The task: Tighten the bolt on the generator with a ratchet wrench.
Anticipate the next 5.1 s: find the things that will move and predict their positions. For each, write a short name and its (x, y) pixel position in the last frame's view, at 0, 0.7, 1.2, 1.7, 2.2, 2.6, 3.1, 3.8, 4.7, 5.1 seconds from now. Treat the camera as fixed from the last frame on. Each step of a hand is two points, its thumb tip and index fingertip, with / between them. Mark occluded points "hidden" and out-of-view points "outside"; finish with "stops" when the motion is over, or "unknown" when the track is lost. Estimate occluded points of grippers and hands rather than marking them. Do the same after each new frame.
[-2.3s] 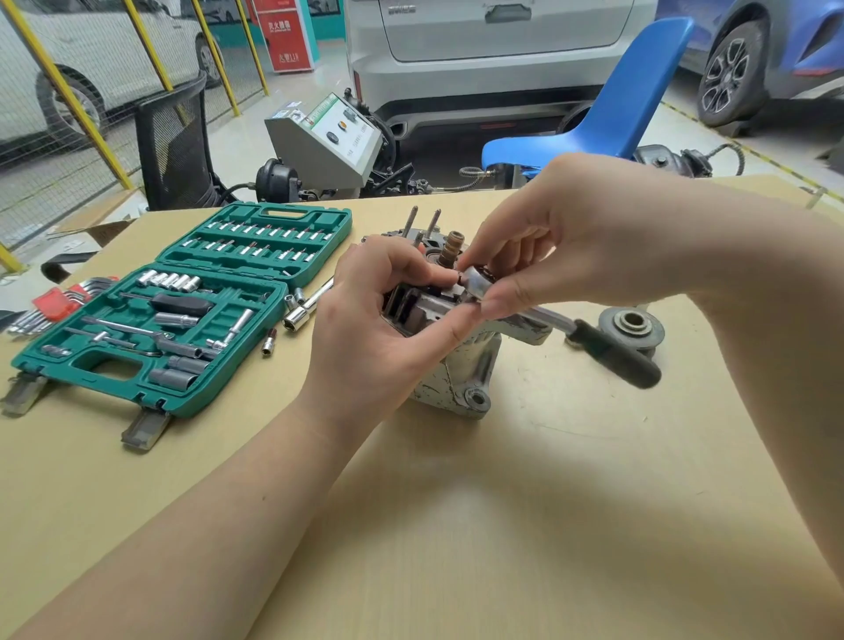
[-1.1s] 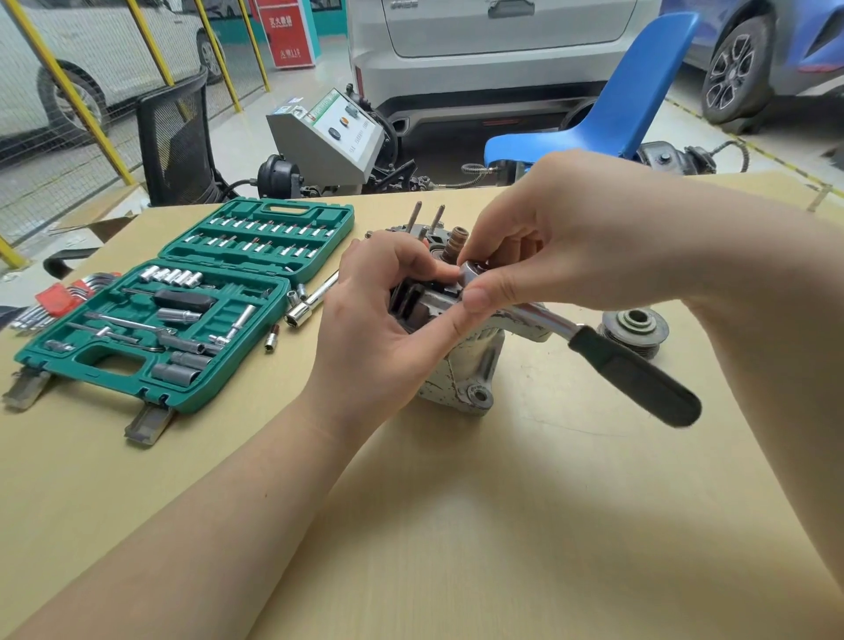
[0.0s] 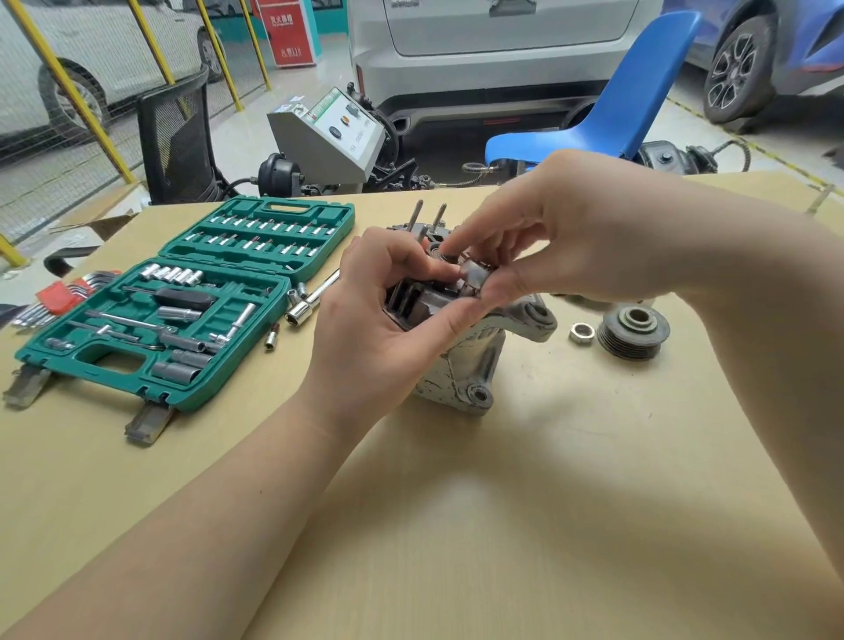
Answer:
ratchet wrench with green and black handle: (485, 277) (534, 385) (546, 376) (579, 324) (576, 308) (574, 328) (564, 293) (573, 341) (489, 280) (560, 360)
left hand: (474, 299)/(422, 267) (475, 311)/(435, 275) (475, 308)/(465, 313) (478, 307)/(452, 303) (466, 300)/(457, 293) (472, 299)/(459, 288) (462, 301)/(455, 295) (468, 302)/(456, 294) (464, 306)/(453, 296) (465, 310)/(454, 302)
right hand: (471, 311)/(435, 269) (448, 314)/(437, 311) (433, 287)/(488, 277) (455, 307)/(455, 274) (470, 309)/(477, 272) (458, 308)/(475, 275) (464, 307)/(467, 274) (456, 307)/(473, 278) (459, 312)/(454, 280) (440, 311)/(461, 294)

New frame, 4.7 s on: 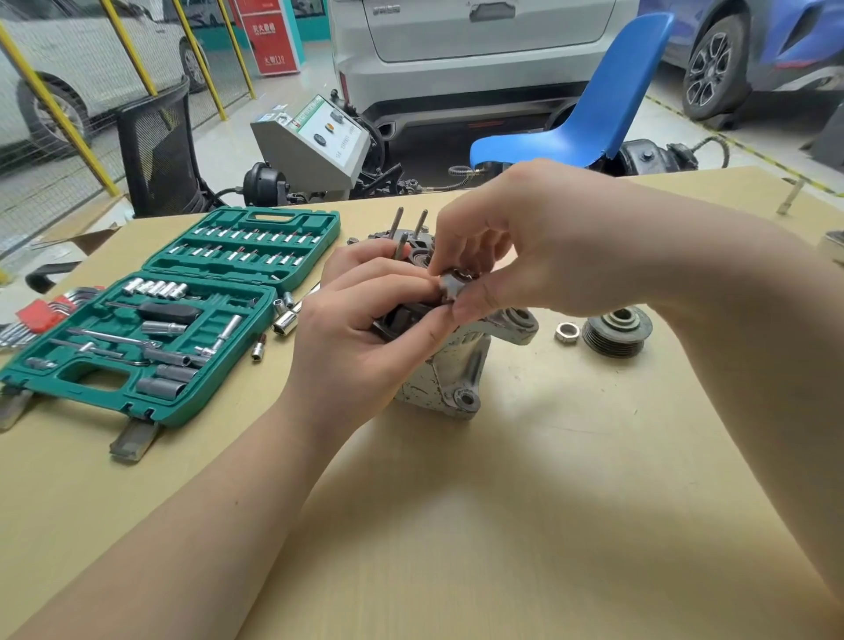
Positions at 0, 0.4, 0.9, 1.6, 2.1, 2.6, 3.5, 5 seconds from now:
ratchet wrench with green and black handle: (468, 285) (540, 363) (547, 352) (543, 352) (515, 357) (494, 356) (395, 211) (366, 237)
left hand: (447, 311)/(437, 302) (449, 315)/(438, 307) (451, 312)/(444, 305) (465, 325)/(435, 297) (455, 303)/(446, 305) (460, 311)/(446, 302) (456, 310)/(448, 294) (469, 315)/(382, 233)
right hand: (440, 318)/(435, 287) (420, 318)/(442, 300) (449, 329)/(445, 290) (446, 294)/(458, 301) (442, 285)/(475, 306) (422, 278)/(467, 297) (409, 272)/(440, 276) (406, 295)/(446, 288)

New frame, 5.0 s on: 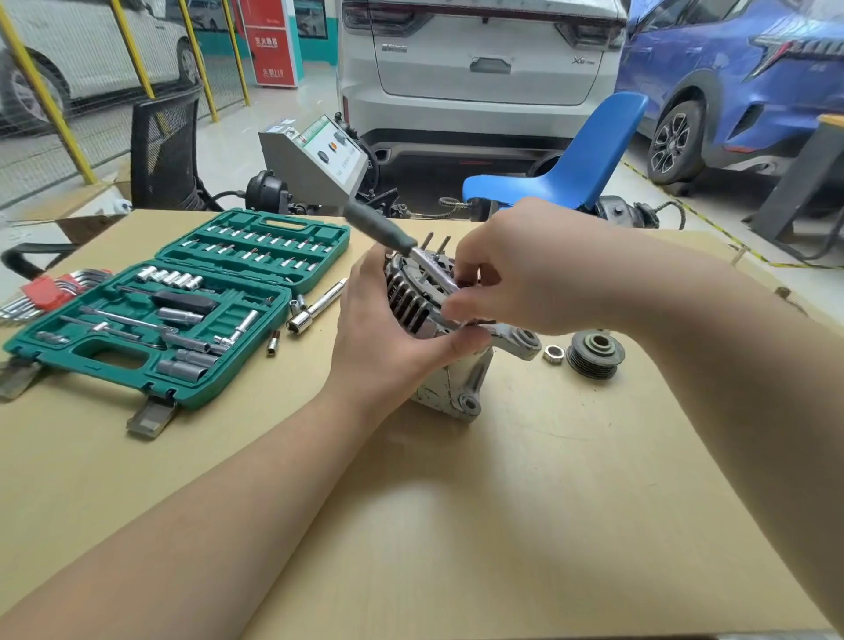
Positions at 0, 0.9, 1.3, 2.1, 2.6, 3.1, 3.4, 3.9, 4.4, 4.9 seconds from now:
ratchet wrench with green and black handle: (411, 251) (402, 269) (401, 266) (397, 271) (399, 281) (450, 327) (448, 341) (495, 345) (486, 347) (458, 349)
left hand: (488, 325)/(413, 250) (483, 316)/(403, 242) (484, 331)/(393, 238) (476, 332)/(397, 242) (475, 328)/(399, 233) (466, 326)/(395, 239) (459, 330)/(397, 241) (479, 321)/(397, 241) (477, 320)/(398, 242) (461, 324)/(397, 243)
right hand: (440, 302)/(472, 301) (452, 312)/(455, 299) (445, 308)/(451, 294) (421, 293)/(473, 305) (432, 296)/(473, 305) (458, 304)/(463, 301) (449, 315)/(458, 298) (485, 302)/(464, 297) (491, 300)/(472, 306) (473, 308)/(458, 303)

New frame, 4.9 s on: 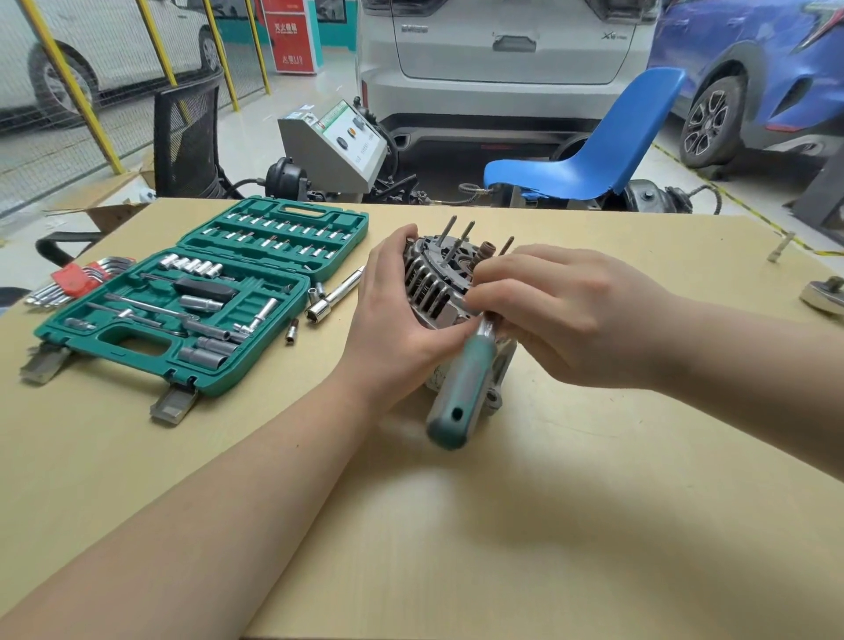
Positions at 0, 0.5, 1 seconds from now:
ratchet wrench with green and black handle: (481, 340) (484, 317) (481, 318)
right hand: (498, 297)/(482, 293) (487, 289)/(492, 287) (467, 293)/(491, 283)

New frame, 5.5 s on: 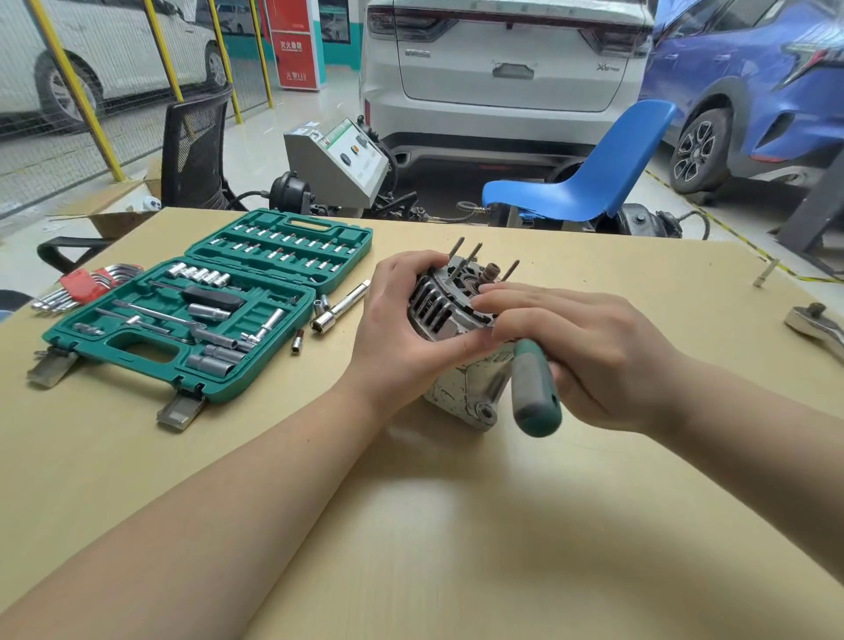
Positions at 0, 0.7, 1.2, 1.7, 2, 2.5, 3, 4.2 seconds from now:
ratchet wrench with green and black handle: (525, 347) (491, 346) (468, 332) (445, 317) (521, 273) (626, 283) (572, 325) (624, 310)
silver car generator (alternator): (464, 339) (464, 339) (464, 339) (464, 339) (472, 339) (471, 339) (476, 335) (457, 315)
right hand: (521, 343)/(489, 324) (491, 334)/(472, 323) unknown

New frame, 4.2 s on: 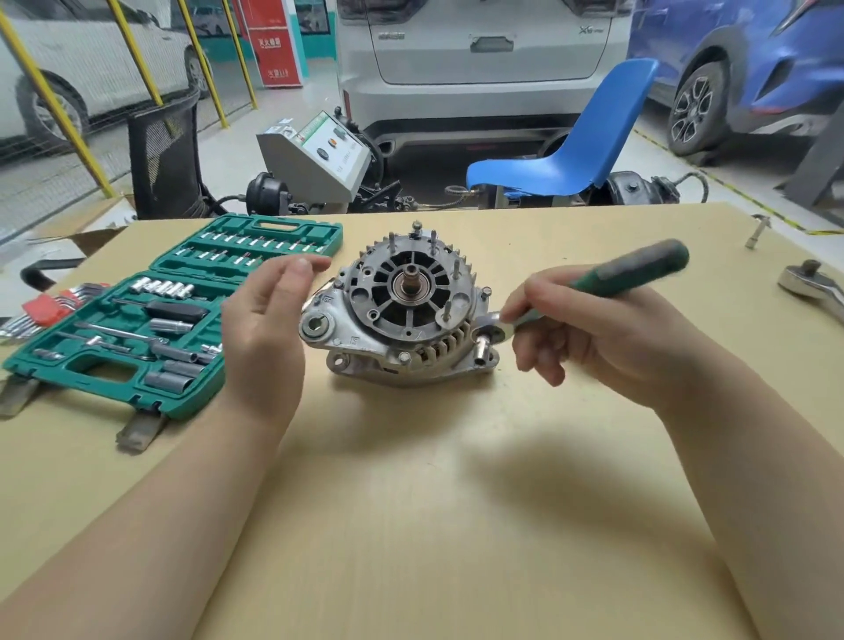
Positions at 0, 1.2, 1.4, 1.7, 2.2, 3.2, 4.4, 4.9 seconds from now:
ratchet wrench with green and black handle: (575, 290) (504, 348) (500, 354) (494, 360) (494, 364) (467, 427) (420, 347) (417, 347)
left hand: (299, 265)/(326, 264) (417, 339)/(416, 293) (407, 353)/(414, 308) (404, 355)/(410, 316) (409, 349)/(405, 317) (403, 344)/(399, 345) (413, 350)/(404, 347) (414, 347)/(405, 343)
right hand: (529, 279)/(507, 319) (517, 333)/(459, 325) (509, 347)/(460, 337) (507, 359)/(462, 346) (501, 363)/(459, 349) (398, 355)/(416, 332) (423, 348)/(409, 339) (417, 348)/(415, 345)

